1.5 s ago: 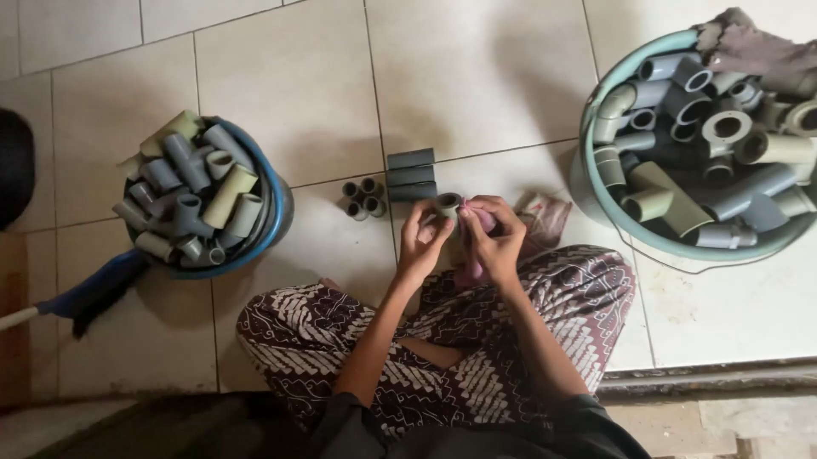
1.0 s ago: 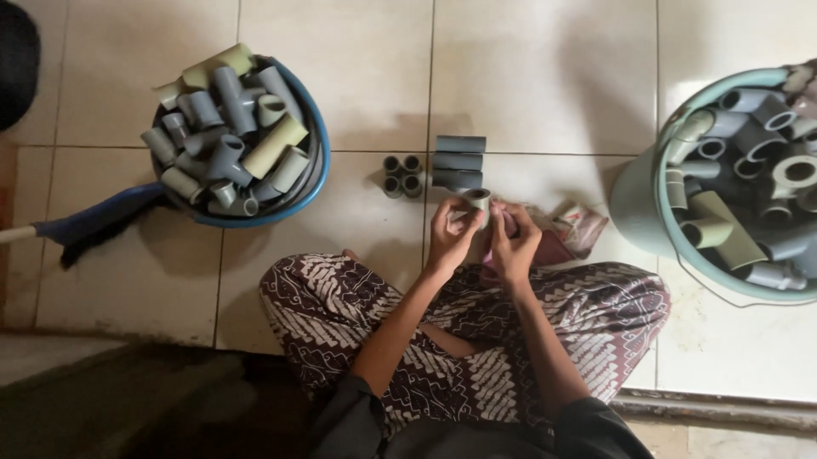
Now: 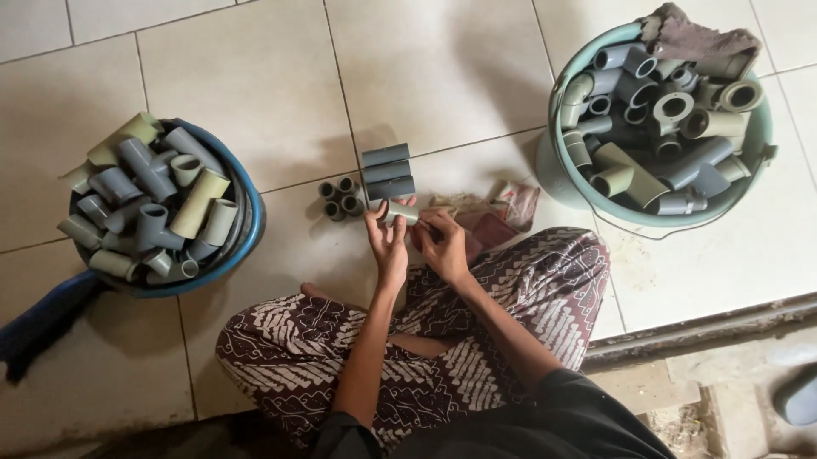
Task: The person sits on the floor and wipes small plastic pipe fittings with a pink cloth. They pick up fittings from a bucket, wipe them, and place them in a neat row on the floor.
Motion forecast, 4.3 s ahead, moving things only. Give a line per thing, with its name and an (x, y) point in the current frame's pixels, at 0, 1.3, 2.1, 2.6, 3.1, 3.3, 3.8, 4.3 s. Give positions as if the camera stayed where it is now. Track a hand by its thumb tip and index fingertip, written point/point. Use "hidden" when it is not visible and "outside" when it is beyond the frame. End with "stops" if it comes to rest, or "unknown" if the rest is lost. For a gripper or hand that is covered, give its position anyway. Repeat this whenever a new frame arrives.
pink cloth: (426, 235) (421, 227) (447, 249) (444, 248) (441, 251) (440, 253) (440, 254) (448, 257)
left hand: (404, 213)/(391, 203) (411, 213)/(384, 186) (417, 217)/(408, 199) (407, 208)/(392, 197) (421, 219)/(402, 188) (417, 220)/(395, 191) (416, 220)/(388, 191) (427, 224)/(423, 202)
right hand: (417, 216)/(417, 228) (421, 216)/(417, 217) (430, 210)/(427, 207) (433, 226)/(430, 230) (422, 210)/(423, 209) (415, 214)/(417, 214) (415, 221)/(417, 217) (429, 216)/(429, 213)

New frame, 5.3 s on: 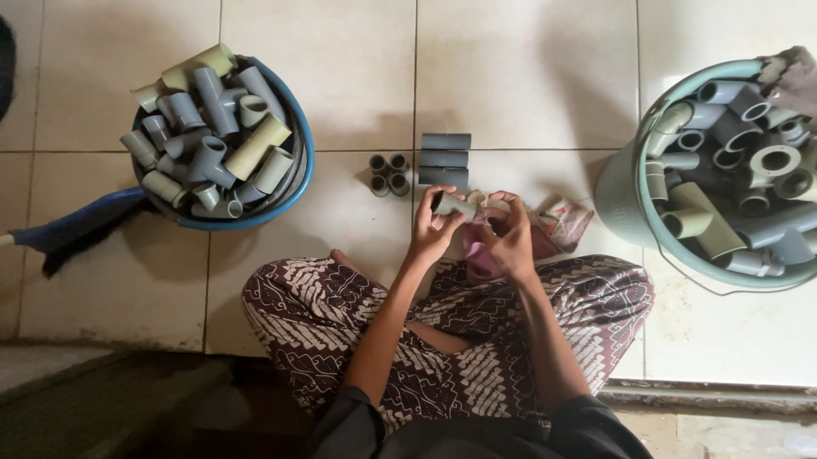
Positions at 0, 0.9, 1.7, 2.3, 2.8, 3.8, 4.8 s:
small gray-green pipe fitting: (453, 207) (455, 204) (463, 204) (469, 203) (464, 219) (465, 209) (464, 207)
pink cloth: (480, 252) (488, 247) (483, 250) (497, 247) (488, 256) stops
left hand: (466, 212)/(453, 186) (462, 214)/(442, 173) (479, 211)/(461, 185) (479, 213)/(473, 191) (481, 229)/(473, 196) (477, 220)/(457, 200) (481, 217)/(474, 199)
right hand: (474, 223)/(492, 190) (482, 219)/(494, 196) (481, 204)/(483, 203) (513, 196)/(513, 195) (490, 222)/(485, 212) (483, 216)/(486, 211) (476, 214)/(478, 213)

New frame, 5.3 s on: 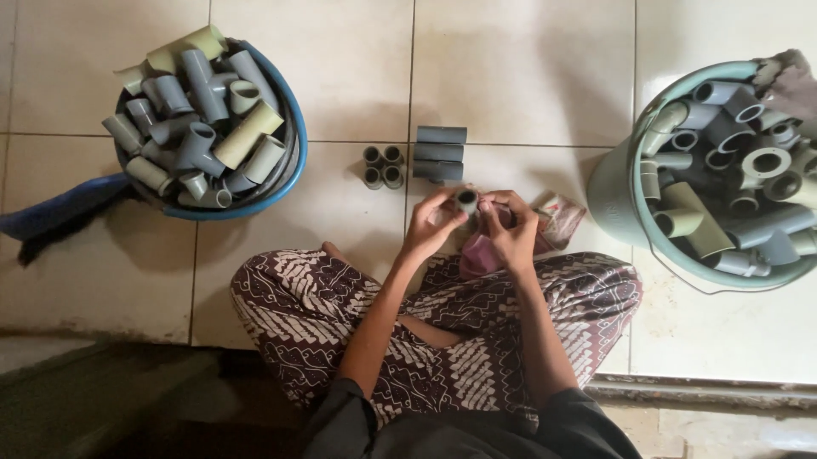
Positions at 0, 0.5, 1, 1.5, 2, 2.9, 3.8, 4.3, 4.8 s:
small gray-green pipe fitting: (466, 201) (460, 214) (460, 216) (418, 207) (368, 214) (373, 199) stops
pink cloth: (480, 250) (480, 255) (482, 257) (487, 250) (484, 253) (489, 251) (501, 244) stops
dark gray pipe tee: (442, 134) (442, 134) (442, 134) (442, 134) (442, 134) (442, 134) (457, 153) (462, 166) (457, 168)
dark gray pipe tee: (439, 152) (439, 152) (439, 152) (439, 152) (439, 152) (439, 152) (443, 164) stops
left hand: (476, 215)/(471, 190) (472, 224)/(471, 202) (471, 226)/(466, 208) (433, 216)/(417, 194) (382, 223)/(366, 210) (392, 202)/(360, 183) (461, 177)/(444, 136) (448, 200)/(476, 131) (437, 193)/(466, 148)
right hand: (478, 202)/(479, 201) (478, 222)/(473, 220) (484, 213)/(480, 209) (495, 214)/(492, 210) (486, 216)/(483, 211) (491, 216)/(489, 210) (506, 206)/(505, 199) stops

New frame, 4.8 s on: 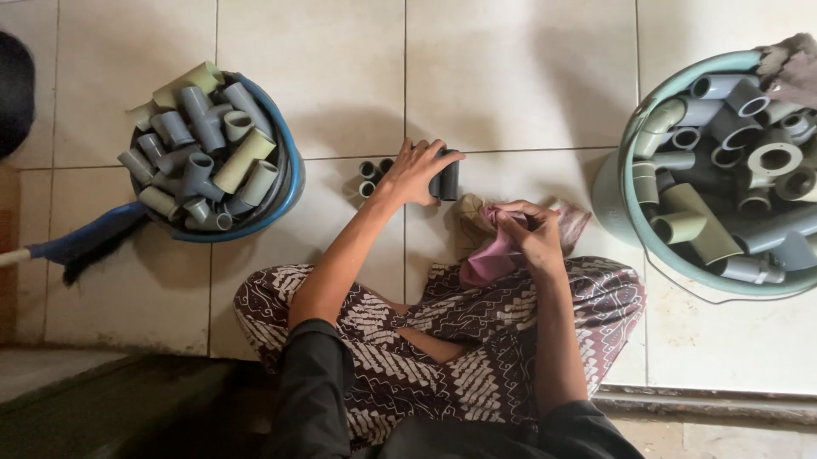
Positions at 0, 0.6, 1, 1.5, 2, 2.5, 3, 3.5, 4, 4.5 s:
pink cloth: (490, 256) (481, 251) (482, 243) (485, 242) (511, 260) (515, 259) (517, 251) (493, 259) (460, 267) (461, 272)
small gray-green pipe fitting: (645, 182) (645, 182) (645, 182) (645, 182) (645, 182) (662, 177) (682, 170) (477, 212) (443, 231) (445, 241)
left hand: (433, 203)/(459, 158) (414, 203)/(444, 142) (422, 200)/(437, 142) (426, 203)/(436, 139) (575, 171)/(576, 170) (640, 209)/(661, 165) (675, 184)/(722, 137) (486, 220)/(480, 209) (453, 245)/(444, 241) (451, 242)/(453, 237)
right hand: (492, 216)/(491, 210) (450, 207)/(473, 156) (445, 205)/(456, 145) (449, 205)/(465, 141) (522, 234)/(528, 225) (519, 225)/(523, 210) (522, 221)/(525, 213) (493, 224)/(503, 207) (459, 220)/(460, 221) (458, 223)/(461, 224)

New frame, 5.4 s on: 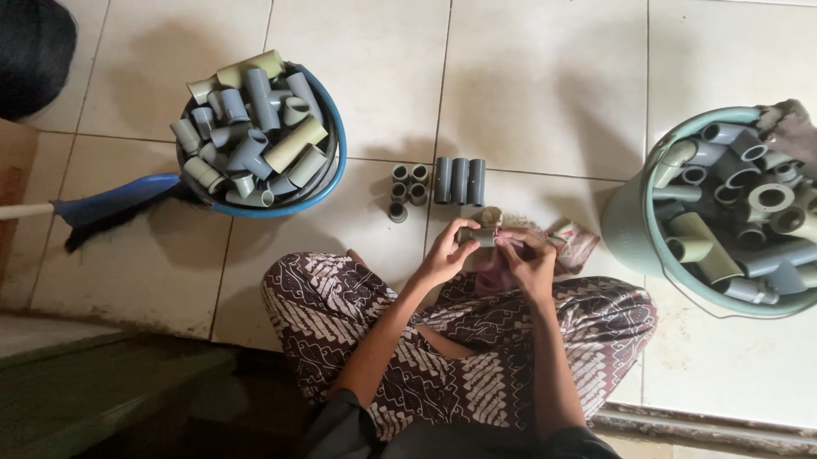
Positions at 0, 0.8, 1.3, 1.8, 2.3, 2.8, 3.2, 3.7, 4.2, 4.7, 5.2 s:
pink cloth: (497, 264) (492, 269) (491, 266) (496, 266) (491, 266) (488, 257) (485, 260) (490, 262) (489, 260) (491, 266) (474, 267)
left hand: (478, 242)/(478, 226) (472, 240)/(474, 228) (475, 242)/(470, 236) (466, 233)/(460, 217) (482, 244)/(476, 214) (470, 223)/(468, 213) (483, 248)/(468, 225) (466, 242)/(463, 217) (476, 238)/(476, 222) (476, 243)/(476, 220) (468, 235)/(448, 201)
right hand: (492, 242)/(498, 237) (488, 246)/(490, 241) (489, 251)/(485, 248) (505, 245)/(500, 240) (486, 233)/(484, 229) (490, 231)/(491, 241) (477, 236)/(483, 226) (482, 232)/(482, 231) (484, 224)/(484, 221) (485, 224)/(482, 225) (481, 242)/(476, 241)

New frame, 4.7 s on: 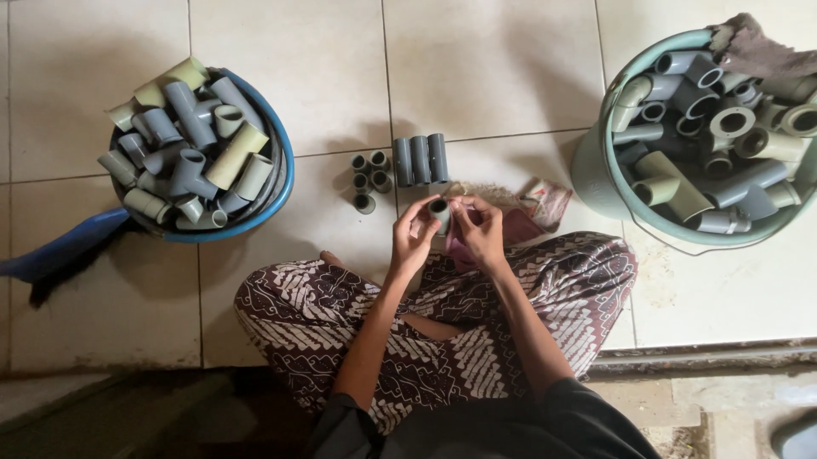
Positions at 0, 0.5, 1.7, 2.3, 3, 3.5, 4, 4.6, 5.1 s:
pink cloth: (462, 242) (448, 245) (501, 236) (522, 226) (509, 231) (501, 249) (509, 250) (522, 250) (515, 248)
small gray-green pipe fitting: (439, 214) (433, 206) (382, 204) stops
left hand: (444, 221)/(440, 197) (435, 214)/(407, 183) (388, 218)/(383, 201) (383, 216)/(375, 195) (378, 213)/(381, 186) (434, 232)/(435, 233) (629, 176)/(642, 160) (631, 122)/(666, 92) (671, 167)/(686, 161)
right hand: (448, 201)/(446, 202) (450, 218)/(445, 218) (498, 200)/(491, 202) (532, 185)/(535, 168) (501, 200)/(510, 180) (509, 230)/(511, 213) (520, 227)/(524, 218) (517, 224)/(517, 201) (519, 224)/(519, 204)

